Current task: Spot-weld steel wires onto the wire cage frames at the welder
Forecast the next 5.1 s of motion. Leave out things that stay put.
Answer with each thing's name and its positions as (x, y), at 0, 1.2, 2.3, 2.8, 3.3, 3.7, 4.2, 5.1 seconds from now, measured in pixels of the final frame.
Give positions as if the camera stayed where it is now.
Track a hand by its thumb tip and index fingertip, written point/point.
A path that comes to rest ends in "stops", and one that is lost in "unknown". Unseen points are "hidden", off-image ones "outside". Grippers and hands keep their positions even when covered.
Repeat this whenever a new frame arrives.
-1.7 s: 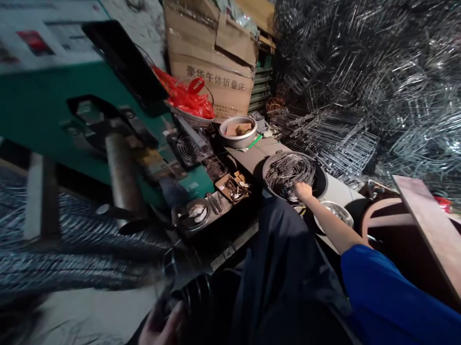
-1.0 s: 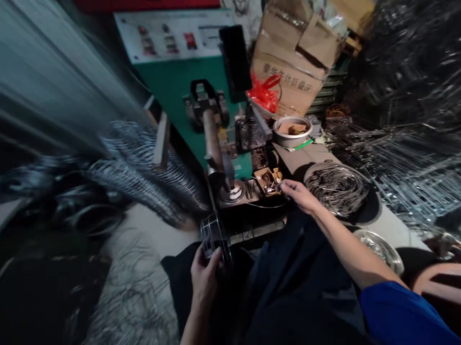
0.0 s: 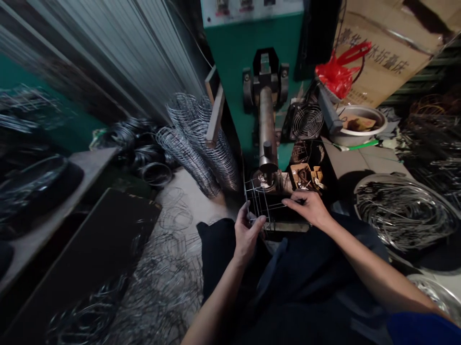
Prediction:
wire cage frame: (258, 203) (258, 184) (261, 191) (261, 187) (254, 197) (257, 198) (259, 196) (261, 197)
U-shaped steel wire: (275, 203) (278, 186) (290, 187) hidden hidden hidden hidden hidden
U-shaped steel wire: hidden hidden hidden hidden (409, 203) (291, 193) (285, 192) (288, 188)
left hand: (263, 216)/(250, 202) (265, 193)/(253, 183) (269, 195)/(258, 185) (270, 196)/(256, 188) (268, 212)/(248, 196) (267, 211)/(250, 198) (267, 213)/(252, 199) (270, 213)/(256, 197)
right hand: (285, 200)/(294, 208) (282, 182)/(292, 188) (356, 186)/(358, 188) (392, 224)/(396, 222) (425, 199)/(432, 206) (313, 181)/(325, 191) (293, 185)/(310, 192) (303, 182)/(313, 191)

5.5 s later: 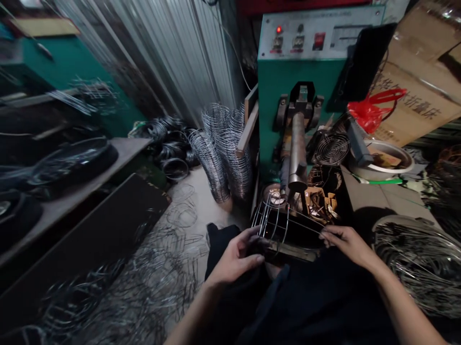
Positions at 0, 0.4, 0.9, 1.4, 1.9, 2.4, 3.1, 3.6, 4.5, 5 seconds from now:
wire cage frame: (271, 222) (269, 258) (268, 283) (272, 221) (278, 213) (280, 212) (278, 214) (279, 202) (302, 322) (294, 317)
U-shaped steel wire: (304, 222) (309, 240) (304, 268) (301, 220) (302, 212) (304, 208) (302, 212) (301, 202) (289, 242) (288, 236)
left hand: (266, 258)/(265, 227) (258, 284)/(266, 249) (262, 284)/(263, 269) (275, 221)/(267, 211) (280, 209)/(273, 201) (283, 204)/(276, 197) (278, 210)/(270, 202) (280, 200)/(272, 195) (263, 270)/(262, 272) (275, 241)/(278, 242)
right hand: (322, 232)/(325, 242) (317, 245)/(312, 242) (314, 256)/(309, 254) (314, 214)/(326, 223) (313, 206)/(328, 215) (314, 200)/(330, 210) (312, 208)/(319, 216) (311, 198)/(319, 207) (308, 245)/(307, 251) (305, 243)/(298, 235)

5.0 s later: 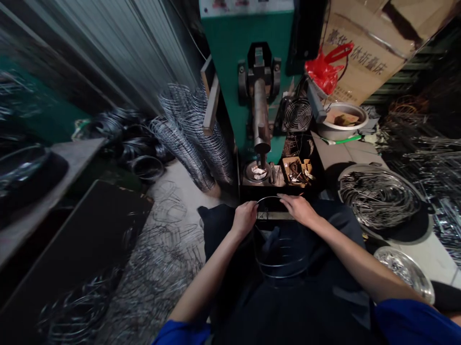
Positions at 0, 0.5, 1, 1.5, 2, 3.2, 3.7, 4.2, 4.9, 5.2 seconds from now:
wire cage frame: (279, 257) (277, 253) (278, 242) (280, 240) (281, 241) (270, 213) (247, 203) (238, 197) (241, 191) (240, 188)
U-shaped steel wire: (268, 199) (268, 183) (266, 171) (264, 169) (264, 170) (305, 194) (280, 197) (266, 191) (262, 188) (259, 180)
left hand: (257, 206)/(260, 207) (255, 186)/(255, 193) (249, 176)/(251, 182) (248, 176)/(250, 182) (248, 176)/(250, 183) (264, 223)/(256, 214) (260, 221)/(243, 211) (252, 213)/(235, 204) (252, 209)/(236, 198) (252, 203)/(235, 194)
right hand: (282, 202)/(276, 197) (280, 185)/(277, 183) (275, 173)/(273, 171) (274, 172)/(271, 172) (274, 172)/(271, 172) (385, 246)/(389, 256) (384, 275)/(391, 283) unknown

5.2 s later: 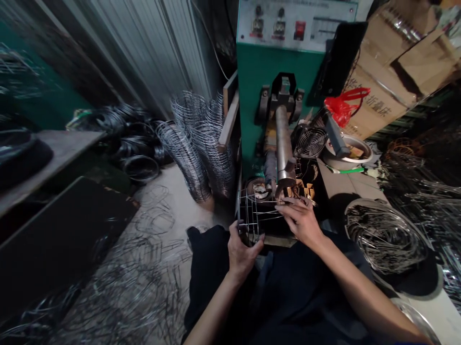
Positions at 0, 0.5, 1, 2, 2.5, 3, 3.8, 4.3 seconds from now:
wire cage frame: (249, 215) (247, 210) (247, 205) (274, 292) (261, 275) (258, 266) (251, 223) (250, 211)
U-shaped steel wire: (271, 209) (268, 206) (270, 208) (336, 296) (292, 254) (284, 241) (271, 221) (270, 211)
small metal piece: hidden hidden hidden hidden hidden (348, 250) (279, 216) (279, 203)
left hand: (261, 234)/(243, 221) (260, 230)/(242, 218) (257, 222)/(241, 209) (262, 316)/(264, 289) (261, 287)/(260, 283) (256, 271)/(251, 258) (247, 222)/(244, 216) (244, 211)/(244, 206)
right hand: (283, 212)/(276, 209) (281, 208)/(275, 206) (283, 201)/(282, 202) unknown

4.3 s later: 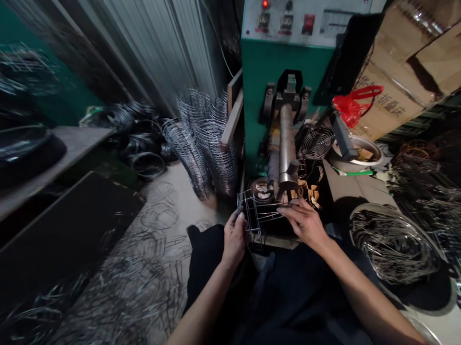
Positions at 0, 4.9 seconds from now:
left hand: (244, 213)/(244, 207) (213, 217)/(208, 202)
right hand: (287, 215)/(276, 212) (400, 332)/(401, 342)

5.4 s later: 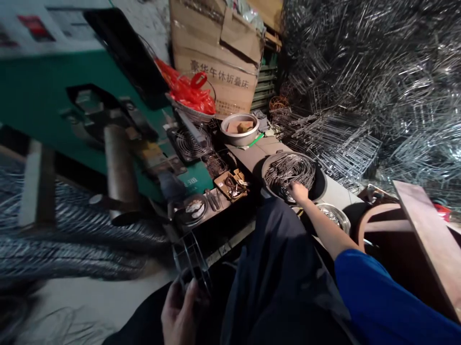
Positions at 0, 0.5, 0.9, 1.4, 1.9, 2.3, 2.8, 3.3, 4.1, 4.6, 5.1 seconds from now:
wire cage frame: (190, 264) (185, 257) (171, 275) (171, 272) (172, 274) (171, 274) (158, 261) (164, 253) (153, 243) (154, 239) (157, 238)
U-shaped steel wire: hidden (287, 167) (229, 208) (246, 221) (248, 221) (211, 250) (194, 239) (189, 230) (183, 221) (183, 217) (184, 217)
left hand: (196, 281)/(188, 269) (189, 271)/(184, 265) (173, 286)/(172, 275) (173, 285)/(172, 274) (172, 284)/(174, 273) (169, 284)/(168, 271) (157, 276)/(160, 263) (159, 262)/(160, 253) (152, 250)/(155, 242) (152, 245)/(155, 235) (152, 242)/(156, 234)
right hand: (290, 188)/(291, 186) (285, 165)/(280, 164) (233, 195)/(230, 195) (256, 221)/(251, 220) (261, 223)/(255, 225) (220, 231)/(229, 232) (201, 224)/(219, 221) (196, 218)/(214, 215) (184, 211)/(206, 206) (185, 207)/(206, 201) (185, 205)/(206, 201)

